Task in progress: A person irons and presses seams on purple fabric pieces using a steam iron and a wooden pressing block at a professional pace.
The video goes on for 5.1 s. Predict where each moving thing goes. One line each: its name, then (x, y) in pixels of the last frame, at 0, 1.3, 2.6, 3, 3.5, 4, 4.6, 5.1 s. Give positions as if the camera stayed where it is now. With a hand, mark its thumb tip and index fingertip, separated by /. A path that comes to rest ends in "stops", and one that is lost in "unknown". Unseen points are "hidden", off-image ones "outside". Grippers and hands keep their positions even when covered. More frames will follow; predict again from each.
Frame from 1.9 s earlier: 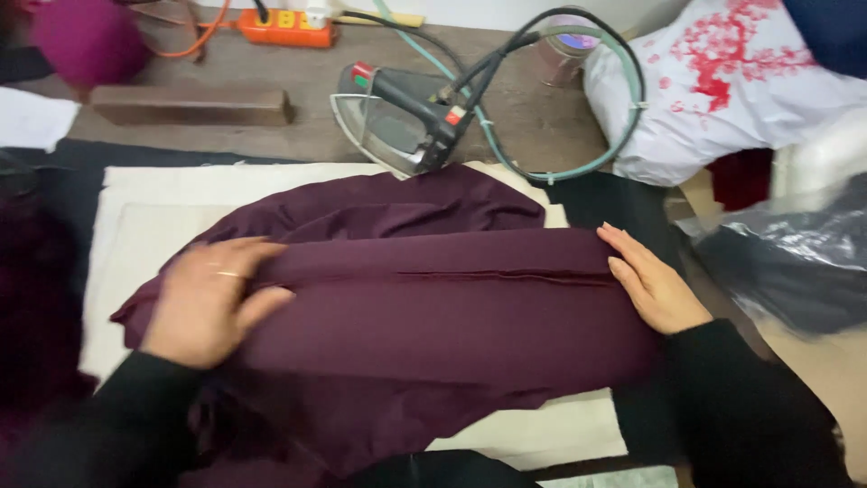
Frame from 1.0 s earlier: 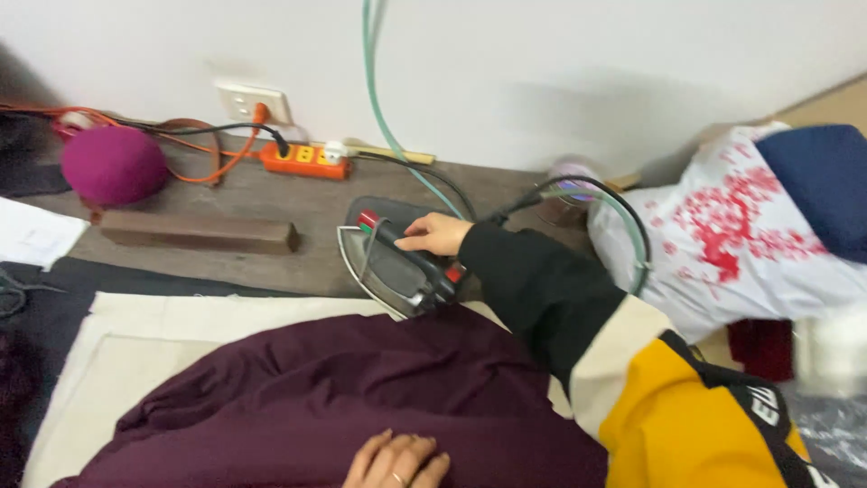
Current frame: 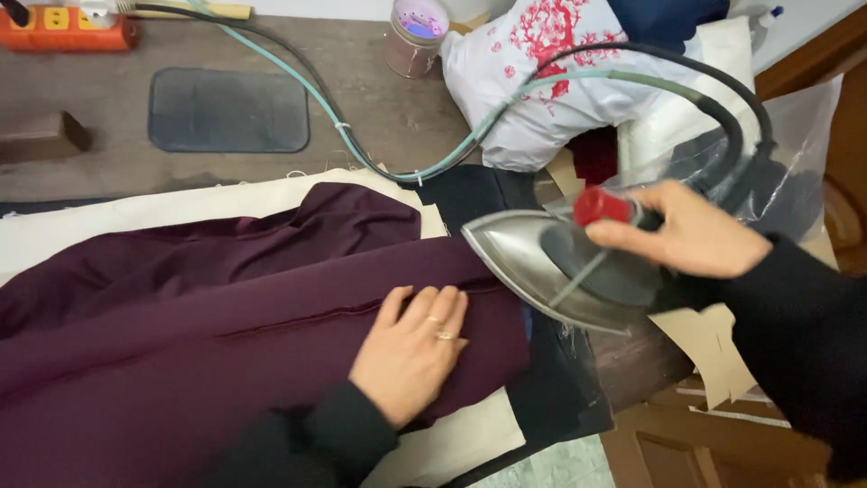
steam iron: (583, 264) (517, 301) (198, 392) (76, 420) outside outside outside outside
wooden pressing block: (34, 138) (34, 138) (34, 138) (34, 138) (34, 138) (34, 138) outside outside
left hand: (465, 342)/(464, 294) (357, 375)/(336, 321) (40, 456)/outside outside outside outside outside outside
right hand: (594, 234)/(613, 257) (516, 289)/(542, 297) (192, 370)/(259, 362) (65, 400)/(156, 380) outside/(2, 406) outside outside outside

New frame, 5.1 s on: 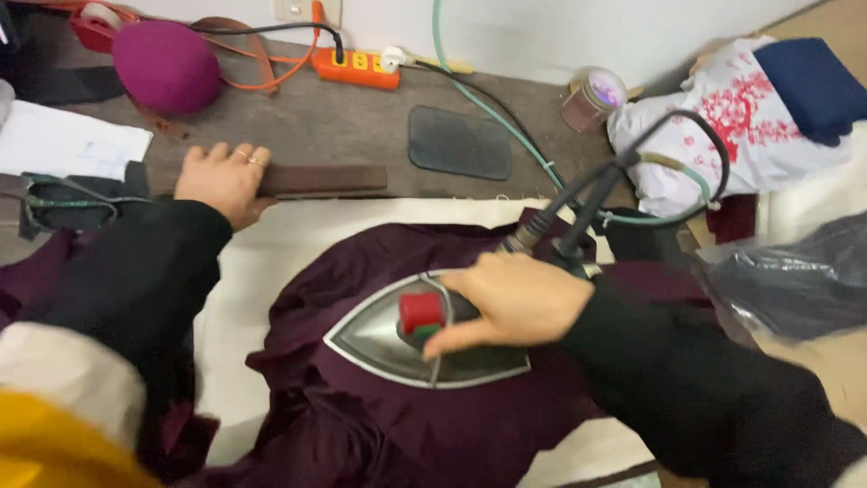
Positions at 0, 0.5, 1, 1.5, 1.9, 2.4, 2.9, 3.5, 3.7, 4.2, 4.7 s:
steam iron: (431, 332) (547, 323) (716, 320) (760, 230) (600, 155) (470, 150) (478, 145) stops
wooden pressing block: (278, 180) (297, 250) (417, 324) (547, 308) (633, 315) (575, 317) (609, 301) (633, 298) (613, 298) (331, 270) (209, 262)
left hand: (269, 207)/(261, 160) (303, 330)/(259, 258) (456, 358)/(446, 303) (595, 332)/(592, 281) (647, 331)/(648, 291) (634, 287)/(639, 295) (642, 319)/(639, 280) (681, 331)/(701, 278) (665, 337)/(686, 279) (422, 306)/(387, 251) (267, 275)/(225, 242)
right hand: (426, 360)/(462, 311) (547, 328)/(590, 299) (742, 297)/(774, 304) (782, 185)/(825, 217) (608, 115)/(623, 129) (467, 123)/(480, 130) (704, 183)/(691, 185) (799, 322)/(766, 322) (799, 314)/(769, 314) (731, 289)/(709, 290) (637, 243)/(626, 243)

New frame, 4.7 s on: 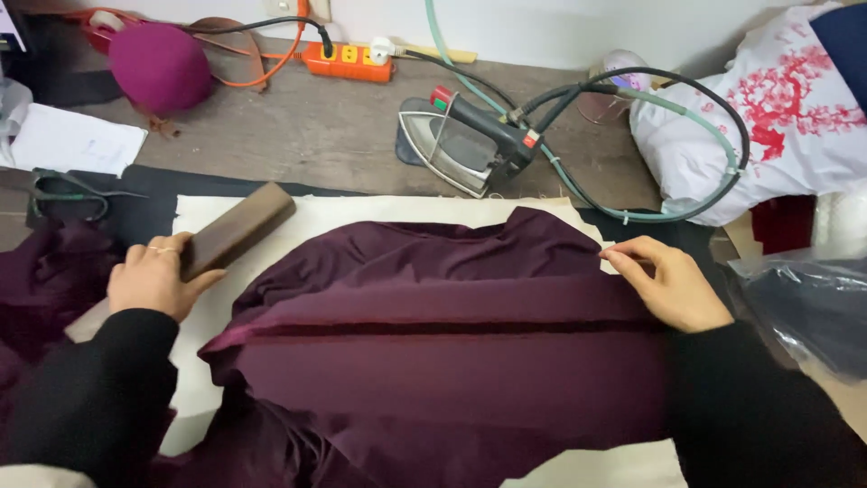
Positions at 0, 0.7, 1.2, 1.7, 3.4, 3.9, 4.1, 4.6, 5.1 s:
wooden pressing block: (190, 258) (223, 219) stops
purple fabric garment: (440, 346) (434, 348) (449, 361) (454, 366) (449, 348) (437, 339) (441, 346) (452, 366) (465, 368)
left hand: (224, 274)/(187, 240) (286, 250)/(273, 246) (368, 286)/(356, 269) (312, 406)/(289, 389) unknown
right hand: (611, 256)/(603, 256) (542, 251)/(531, 250) (412, 305)/(403, 230) (627, 235)/(619, 232) (752, 235)/(774, 211) (711, 225)/(725, 212) (720, 278)/(695, 280) (714, 307)/(708, 279) (696, 302)/(694, 278)

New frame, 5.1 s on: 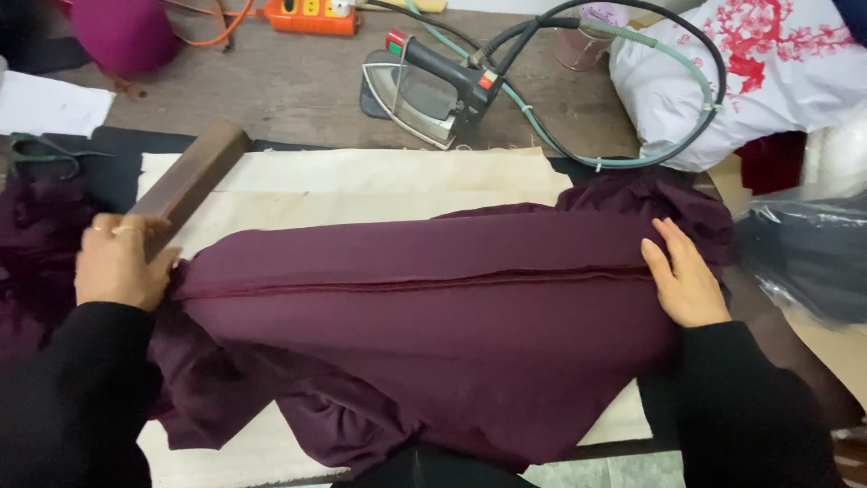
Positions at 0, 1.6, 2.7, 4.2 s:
steam iron: (425, 92) (439, 93) (740, 308) (490, 294)
purple fabric garment: (433, 325) (413, 326) stops
left hand: (181, 253)/(169, 231) (338, 303)/(347, 281) (435, 322)/(429, 280) (302, 327)/(287, 288)
right hand: (648, 244)/(654, 222) (419, 55)/(453, 74) (764, 286)/(827, 306) (472, 295)/(538, 295)

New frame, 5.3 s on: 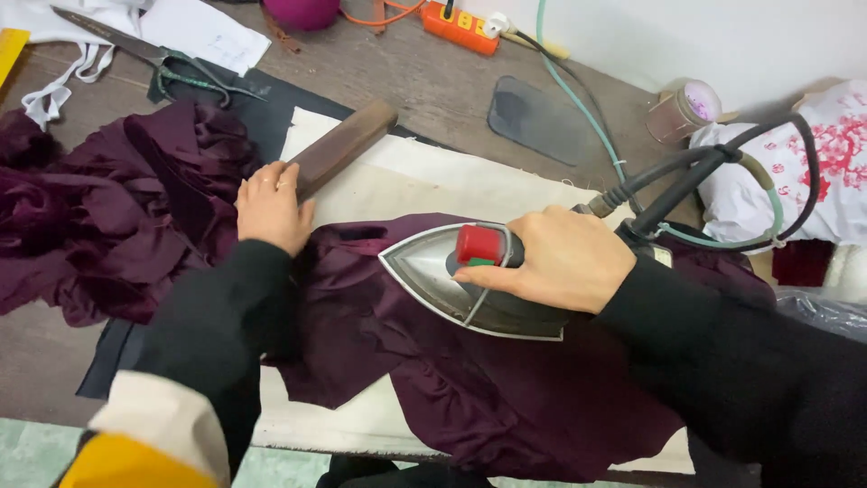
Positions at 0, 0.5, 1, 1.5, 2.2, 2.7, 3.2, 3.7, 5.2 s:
steam iron: (481, 281) (609, 311) (804, 254) (664, 165) (559, 136) stops
wooden pressing block: (318, 163) (320, 155) (501, 273) (645, 302) (645, 308) (659, 328) (602, 243) (257, 194) (352, 261)
purple fabric garment: (488, 352) (488, 352) (488, 352) (488, 352) (488, 352) (488, 352) (488, 352) (488, 352) (548, 333)
left hand: (310, 202)/(294, 170) (323, 194)/(298, 146) (504, 307)/(519, 254) (635, 325)/(657, 272) (660, 314)/(632, 289) (676, 356)/(717, 309) (617, 278)/(639, 225) (272, 224)/(258, 175) (482, 259)/(461, 232)
right hand: (467, 276)/(518, 275) (607, 297)/(685, 304) (842, 196)/outside (686, 120)/(701, 133) (625, 118)/(614, 114) (843, 294)/(814, 294) (803, 295)/(780, 294) (559, 208)/(549, 212) (735, 263)/(691, 250)

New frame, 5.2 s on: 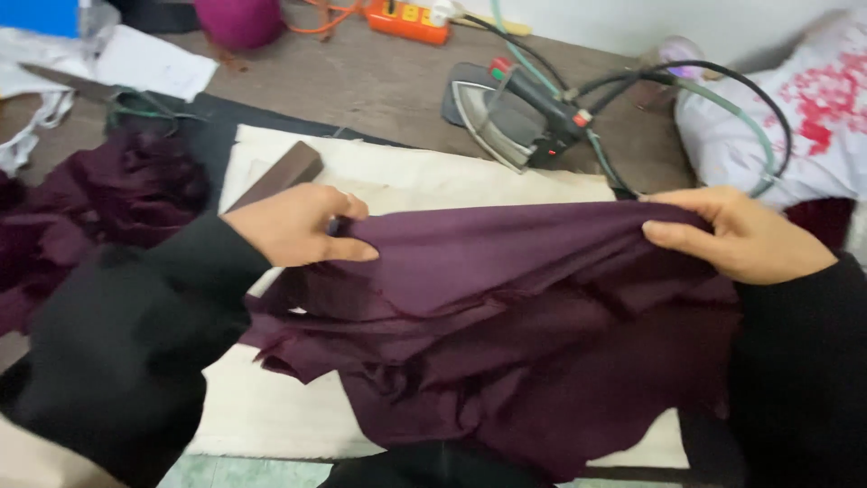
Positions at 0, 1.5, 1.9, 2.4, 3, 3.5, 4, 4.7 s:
purple fabric garment: (508, 325) (544, 359) (572, 350) (646, 368) (567, 359) (560, 348) (570, 360) (557, 333)
left hand: (373, 256)/(362, 230) (402, 294)/(409, 283) (554, 383)/(562, 370) (729, 485)/(745, 476) (538, 352)/(533, 356) (497, 328)/(489, 337) (470, 355)/(471, 364) (646, 374)/(636, 362)
right hand: (646, 234)/(608, 224) (635, 351)/(629, 298) (645, 364)/(631, 342) outside (675, 273)/(656, 274) (639, 246)/(630, 243) (712, 272)/(683, 270) (671, 314)/(674, 305)

